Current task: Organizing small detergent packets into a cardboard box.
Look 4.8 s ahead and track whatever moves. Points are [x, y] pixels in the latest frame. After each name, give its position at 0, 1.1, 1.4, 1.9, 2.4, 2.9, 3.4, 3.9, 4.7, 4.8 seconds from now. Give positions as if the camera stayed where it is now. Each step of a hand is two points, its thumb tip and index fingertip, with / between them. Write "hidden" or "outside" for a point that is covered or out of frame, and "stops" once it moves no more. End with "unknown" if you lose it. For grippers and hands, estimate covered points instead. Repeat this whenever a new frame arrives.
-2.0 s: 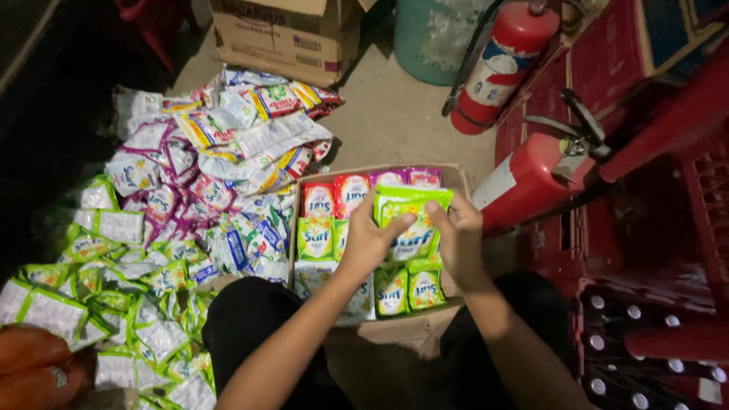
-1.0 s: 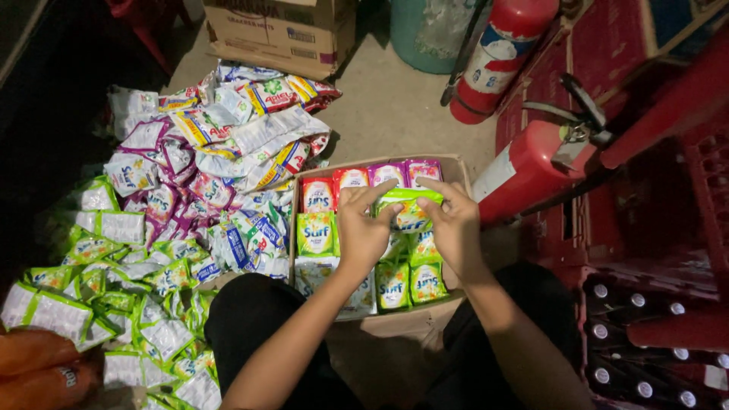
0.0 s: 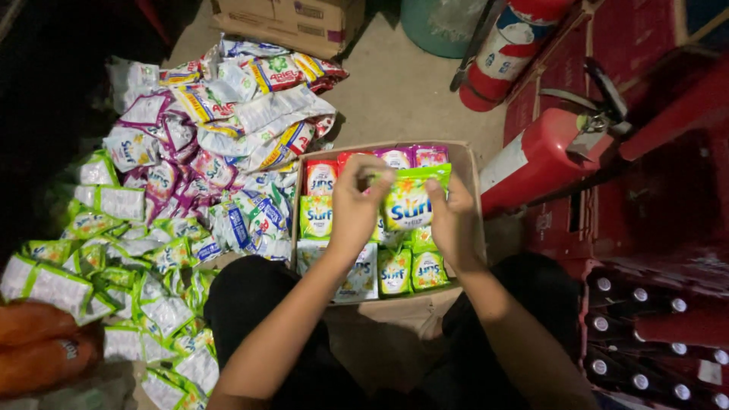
green Surf sachet strip: [412, 203] [415, 213] [415, 213] [402, 224] [400, 211] [403, 211] [408, 218] [403, 223] [406, 239] [409, 242]
left hand: [395, 182]/[386, 176] [374, 209]/[395, 184] [424, 238]/[400, 195] [402, 209]/[399, 197] [402, 211]/[397, 200] [403, 204]/[375, 196] [405, 209]/[393, 191] [394, 197]/[390, 192] [370, 174]/[387, 171] [367, 176]/[371, 163]
right hand: [428, 186]/[422, 177] [440, 197]/[435, 197] [439, 202]/[437, 203] [424, 209]/[431, 197] [422, 205]/[425, 177] [423, 201]/[432, 191] [423, 200]/[425, 189] [406, 213]/[405, 191] [437, 229]/[432, 223] [442, 222]/[436, 225]

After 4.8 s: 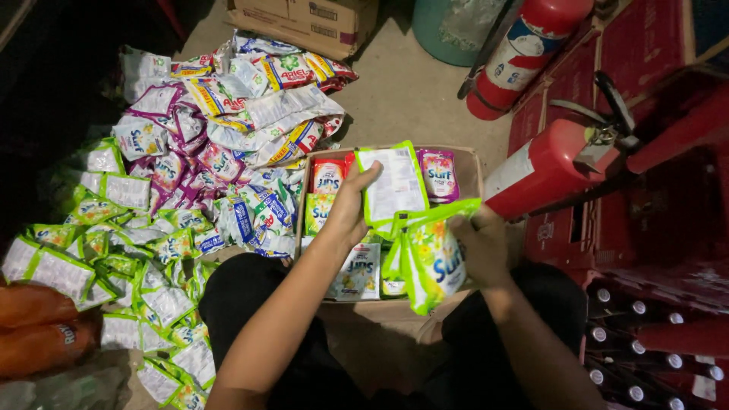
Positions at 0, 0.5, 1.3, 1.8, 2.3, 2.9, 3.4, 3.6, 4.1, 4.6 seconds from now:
green Surf sachet strip: [419, 233] [432, 214] [417, 203] [416, 200] [413, 196] [408, 187] [408, 184] [412, 185] [400, 183] [362, 155]
left hand: [380, 165]/[384, 152] [415, 190]/[399, 178] [392, 175]/[413, 182] [398, 179]/[417, 184] [403, 182]/[408, 185] [398, 181]/[408, 186] [380, 164]/[410, 161] [385, 166]/[417, 170] [381, 171]/[410, 169] [355, 166]/[352, 138]
right hand: [454, 215]/[448, 217] [442, 181]/[430, 182] [420, 221]/[421, 185] [416, 225]/[408, 201] [413, 225]/[405, 205] [411, 227]/[399, 215] [411, 225]/[412, 206] [414, 218]/[415, 202] [411, 222]/[400, 210] [406, 192]/[420, 163]

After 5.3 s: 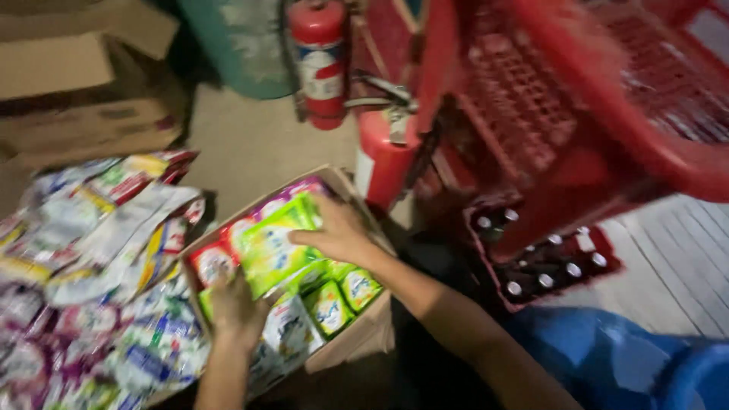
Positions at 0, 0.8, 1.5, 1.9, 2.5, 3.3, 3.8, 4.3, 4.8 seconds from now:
green Surf sachet strip: [277, 245] [311, 253] [321, 243] [299, 246] [330, 267] [393, 315] [388, 314] [386, 317] [385, 311]
left hand: [215, 266]/[227, 253] [300, 265]/[274, 241] [287, 258]/[267, 230] [278, 247]/[297, 237] [323, 262]/[332, 257] [375, 299]/[385, 304] [383, 314]/[376, 306] [385, 322]/[361, 314] [379, 328]/[355, 309]
right hand: [290, 238]/[303, 204] [313, 238]/[306, 243] [333, 220]/[318, 228] [311, 245]/[322, 225] [330, 238]/[317, 253] [384, 291]/[382, 303] [387, 306]/[383, 308] [380, 307]/[375, 303] [394, 324]/[389, 310]

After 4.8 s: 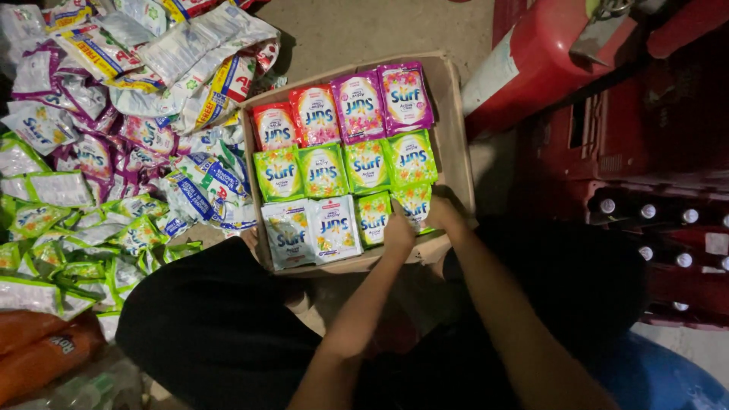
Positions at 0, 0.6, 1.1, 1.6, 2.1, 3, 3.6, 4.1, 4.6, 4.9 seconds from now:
green Surf sachet strip: [415, 208] [414, 213] [429, 205] stops
green Surf sachet strip: [185, 349] [185, 349] [185, 349] [185, 349] [185, 349] [165, 402] outside [306, 204] [425, 160] [389, 156]
left hand: [408, 226]/[389, 199] [378, 225]/[373, 207] [391, 230]/[387, 225] [181, 299]/[170, 285] [231, 380]/outside [200, 383]/[193, 408] outside [260, 314]/[3, 221] [394, 146]/[390, 135] [383, 155]/[385, 147]
right hand: [421, 225]/[420, 210] [408, 209]/[404, 202] [407, 209]/[405, 197] [228, 227]/[230, 229] [219, 366]/[225, 364] [174, 407]/[178, 392] [129, 340]/[112, 347] [380, 87]/[290, 117] [462, 98]/[464, 46] [403, 141]/[412, 75]

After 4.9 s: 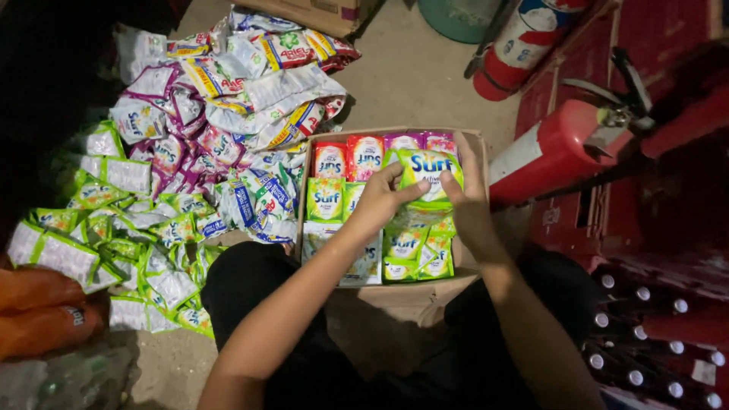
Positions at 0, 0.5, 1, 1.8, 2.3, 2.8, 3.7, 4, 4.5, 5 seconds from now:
green Surf sachet strip: [424, 191] [411, 177] [429, 189] [430, 191] [430, 196] [431, 191] [420, 202] [416, 210] [407, 203] [412, 210]
left hand: [425, 184]/[425, 181] [403, 162]/[410, 156] [424, 185]/[424, 169] [418, 179]/[426, 156] [415, 171]/[414, 163] [385, 166]/[394, 189] [420, 199]/[405, 171] [414, 195]/[400, 197] [394, 180]/[386, 178] [411, 197]/[401, 197]
right hand: [442, 176]/[454, 137] [429, 195]/[457, 145] [461, 171]/[452, 158] [457, 174]/[457, 160] [456, 171]/[456, 167] [471, 174]/[466, 172] [442, 178]/[429, 170] [436, 186]/[426, 184] [432, 192]/[435, 191] [436, 186]/[440, 188]

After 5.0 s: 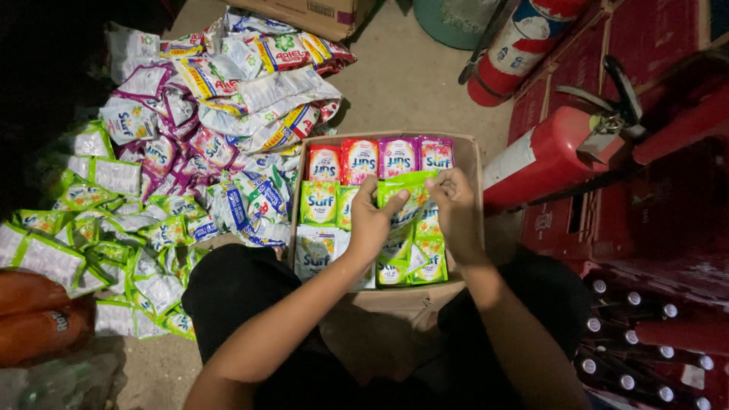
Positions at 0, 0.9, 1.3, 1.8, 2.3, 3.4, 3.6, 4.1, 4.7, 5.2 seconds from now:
green Surf sachet strip: [406, 207] [404, 211] [405, 204] [409, 202] [411, 207] [413, 198] [414, 200] [417, 204] [421, 202] [406, 254]
left hand: [405, 193]/[396, 194] [401, 199]/[396, 174] [401, 197]/[393, 179] [401, 192]/[390, 181] [403, 199]/[394, 185] [402, 191]/[393, 181] [401, 189]/[394, 181] [400, 191]/[399, 185] [375, 187]/[383, 195] [405, 198]/[411, 193]
right hand: [429, 183]/[433, 185] [425, 196]/[419, 183] [432, 190]/[425, 182] [424, 194]/[421, 178] [429, 190]/[424, 185] [425, 186]/[427, 183] [426, 185]/[426, 174] [429, 190]/[432, 174] [452, 183]/[446, 182] [414, 313]/[418, 300]

